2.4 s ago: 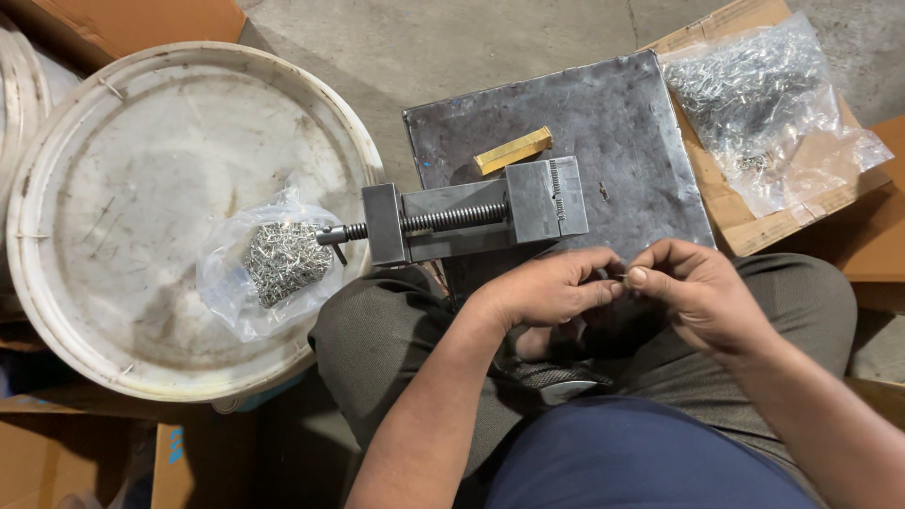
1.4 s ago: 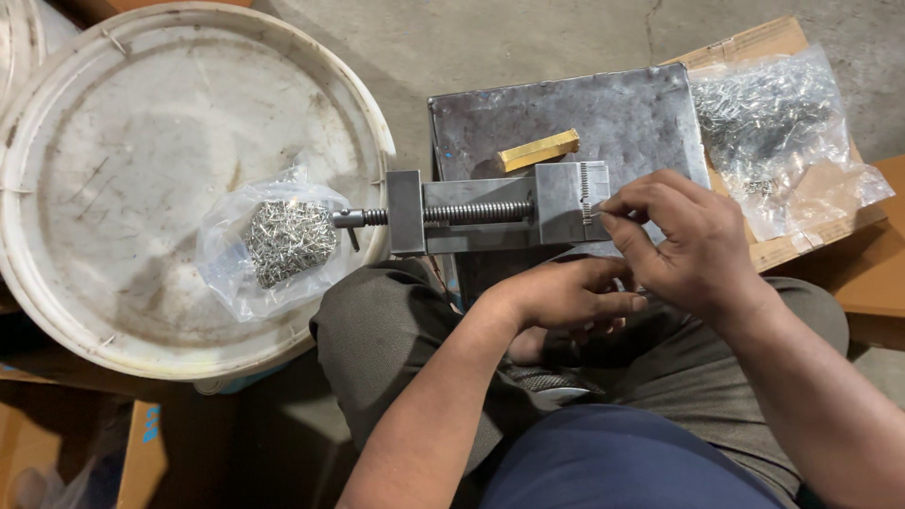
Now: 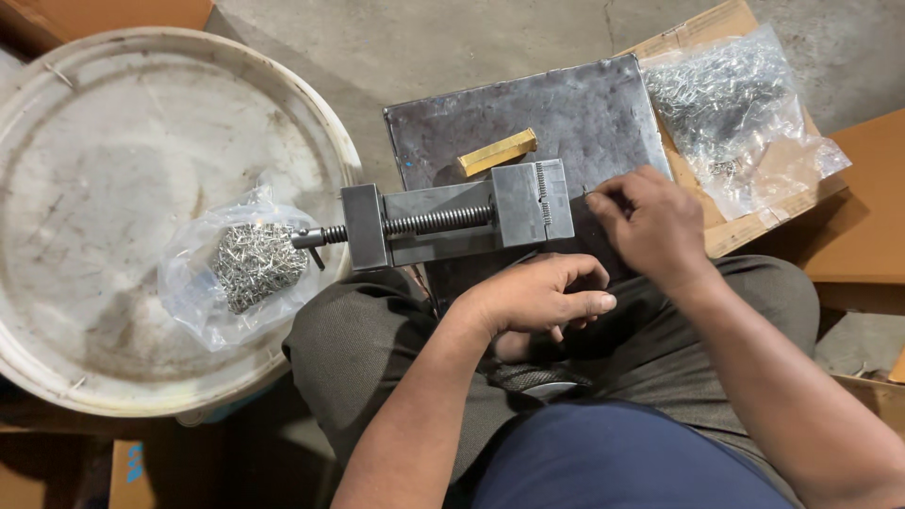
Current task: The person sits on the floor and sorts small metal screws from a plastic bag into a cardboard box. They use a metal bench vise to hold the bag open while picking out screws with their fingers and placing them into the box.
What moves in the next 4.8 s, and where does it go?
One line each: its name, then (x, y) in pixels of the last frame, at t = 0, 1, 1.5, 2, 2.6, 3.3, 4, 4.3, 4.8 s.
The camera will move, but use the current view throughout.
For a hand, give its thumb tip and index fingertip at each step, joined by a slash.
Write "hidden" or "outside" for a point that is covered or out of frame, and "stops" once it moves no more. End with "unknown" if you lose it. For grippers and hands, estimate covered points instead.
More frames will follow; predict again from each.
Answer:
small metal pin: (584, 194) (570, 201) (613, 209) (597, 213) (605, 268) (563, 221) (549, 214) hidden hidden
left hand: (611, 303)/(605, 293) (606, 305)/(600, 295) (607, 308)/(601, 300) (605, 305)/(603, 291) (602, 277)/(596, 294) (623, 310)/(613, 300) (623, 310)/(616, 289) (584, 310)/(575, 305) (557, 299)/(547, 304)
right hand: (588, 195)/(598, 188) (563, 203)/(582, 199) (624, 198)/(628, 189) (606, 209)/(617, 204) (611, 276)/(617, 266) (584, 225)/(590, 214) (567, 223)/(569, 211) (681, 171)/(685, 159) (751, 151)/(774, 134)

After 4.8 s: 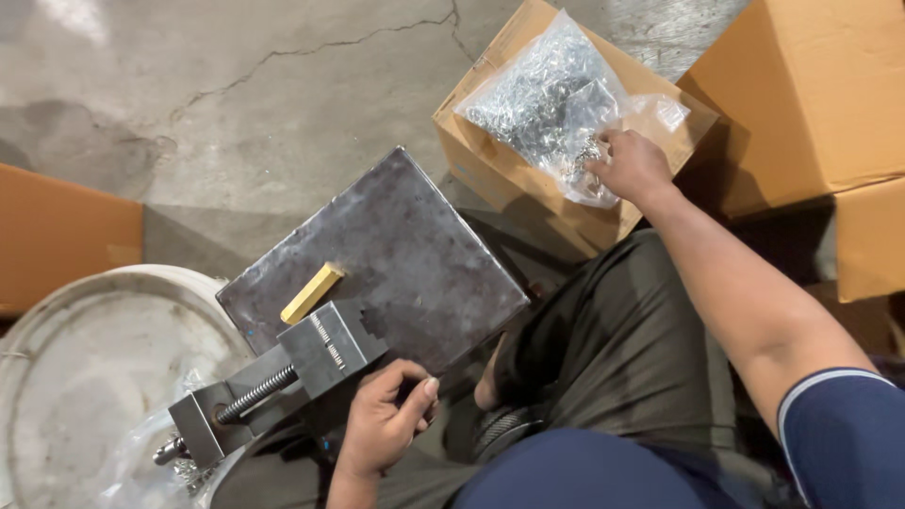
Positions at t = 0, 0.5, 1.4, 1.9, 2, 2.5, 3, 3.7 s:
small bunch of metal pins: hidden (609, 140) (484, 269) (421, 295) stops
left hand: (434, 383)/(430, 390) (430, 373)/(428, 379) (451, 374)/(440, 378) (448, 384)/(438, 378) (449, 384)/(439, 375) (450, 385)/(441, 369) stops
right hand: (567, 159)/(586, 129) (588, 122)/(589, 118) (488, 250)/(484, 243) (450, 273)/(445, 263) (453, 270)/(450, 260) (465, 262)/(462, 250) (456, 286)/(450, 274) (449, 297)/(454, 291)

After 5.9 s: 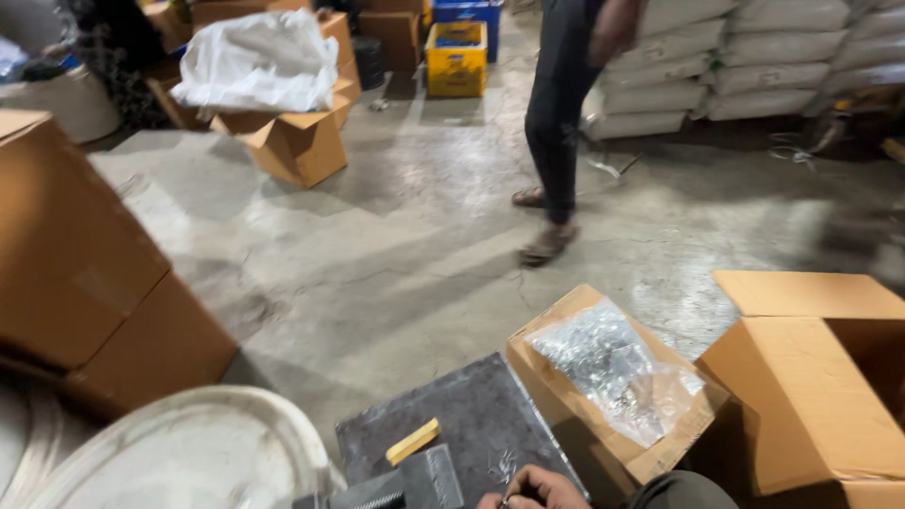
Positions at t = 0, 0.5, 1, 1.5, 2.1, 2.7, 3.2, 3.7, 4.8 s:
small metal pin: (503, 500) outside outside outside outside (489, 504) (443, 502) hidden hidden
right hand: (486, 492)/(490, 486) outside (511, 506)/(509, 500) outside/(503, 508) outside (498, 497)/(499, 490) (454, 502)/(452, 491) (494, 488)/(485, 471) outside/(474, 482)

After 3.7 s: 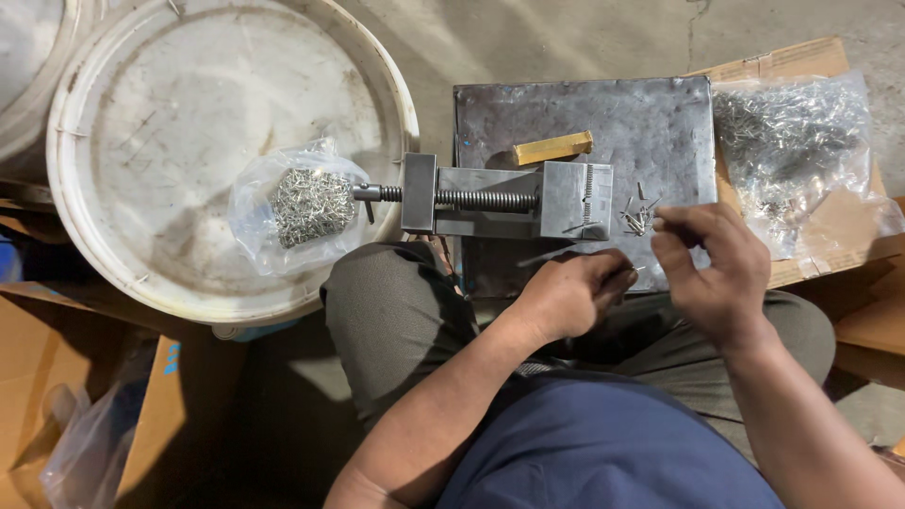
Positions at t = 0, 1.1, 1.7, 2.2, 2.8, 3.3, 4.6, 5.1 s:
small metal pin: (636, 270) hidden (626, 273) (626, 274) (594, 231) hidden hidden hidden
left hand: (631, 280)/(626, 276) (627, 295)/(634, 274) (629, 282)/(626, 273) (624, 286)/(616, 281) (625, 292)/(618, 287) (629, 290)/(624, 286) (650, 293)/(627, 284) (624, 274)/(629, 298)
right hand: (651, 234)/(654, 212) (614, 278)/(628, 218) (638, 281)/(635, 268) (641, 282)/(648, 268) (608, 238)/(612, 229) (615, 232)/(614, 220) (649, 291)/(646, 276) (642, 289)/(646, 276)

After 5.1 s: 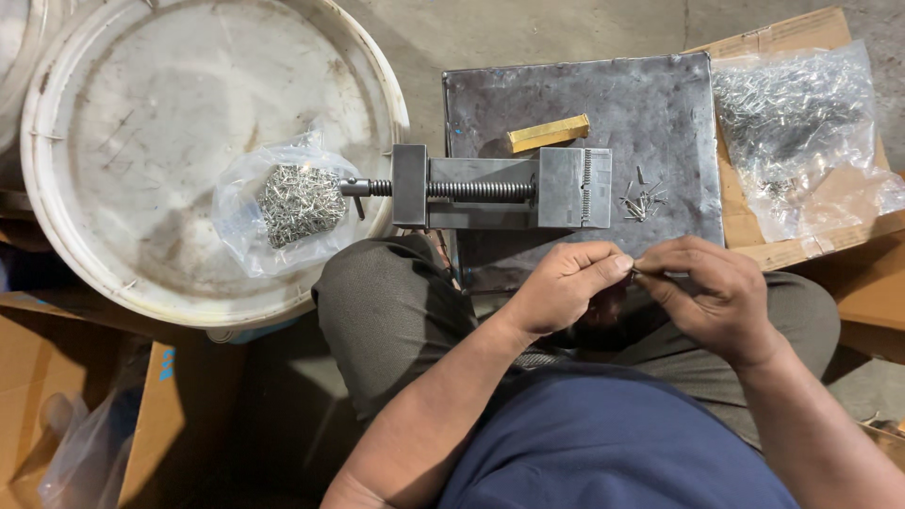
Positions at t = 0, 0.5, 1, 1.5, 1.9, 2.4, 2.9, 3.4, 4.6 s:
small metal pin: (632, 270) (591, 217) (587, 217) hidden hidden hidden hidden hidden hidden
small metal pin: (639, 174) (639, 174) (639, 174) (639, 174) (639, 174) (639, 171) (655, 148) hidden (637, 258)
left hand: (622, 261)/(628, 285) (620, 262)/(624, 270) (628, 263)/(631, 265) (625, 266)/(623, 264) (616, 272)/(613, 265) (633, 300)/(626, 286) (636, 302)/(629, 280) (635, 303)/(627, 279) (623, 257)/(627, 276)
right hand: (640, 275)/(645, 262) (606, 220)/(613, 209) (597, 221)/(602, 209) (630, 204)/(632, 192) (671, 183)/(674, 173) (641, 179)/(647, 159) (648, 147)/(662, 143) (697, 125)/(713, 124) (643, 268)/(642, 258)

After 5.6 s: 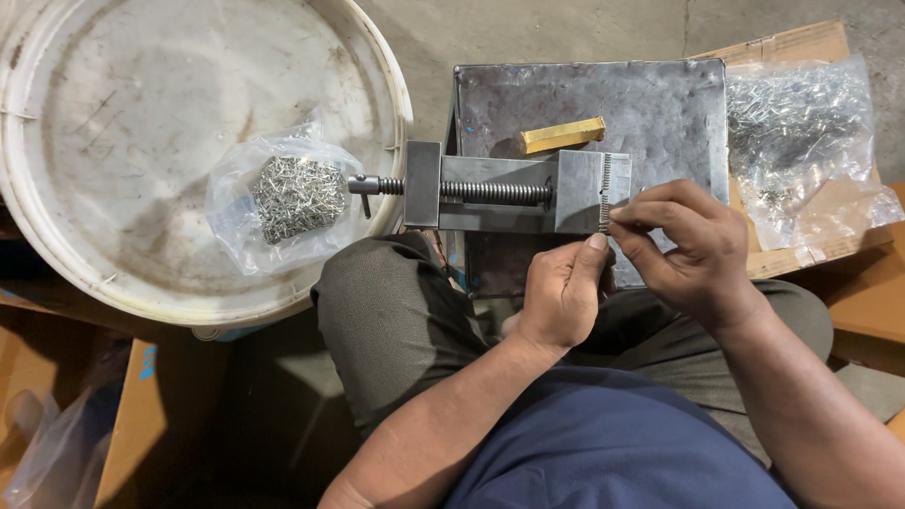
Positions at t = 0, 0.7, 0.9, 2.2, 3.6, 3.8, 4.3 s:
steel bench vise with screw handle: (515, 194) (515, 194) (515, 194) (518, 193) (504, 177) stops
left hand: (599, 236)/(609, 278) (595, 235)/(608, 273) (586, 234)/(601, 268) (362, 147)/(343, 129) (408, 93)/(383, 121) (409, 98)/(383, 123) (413, 100)/(395, 124)
right hand: (614, 225)/(621, 215) (687, 219)/(687, 212) (682, 227)/(684, 217) (682, 236)/(686, 228) (513, 220)/(523, 93) (521, 215)/(524, 107) (536, 221)/(525, 143)

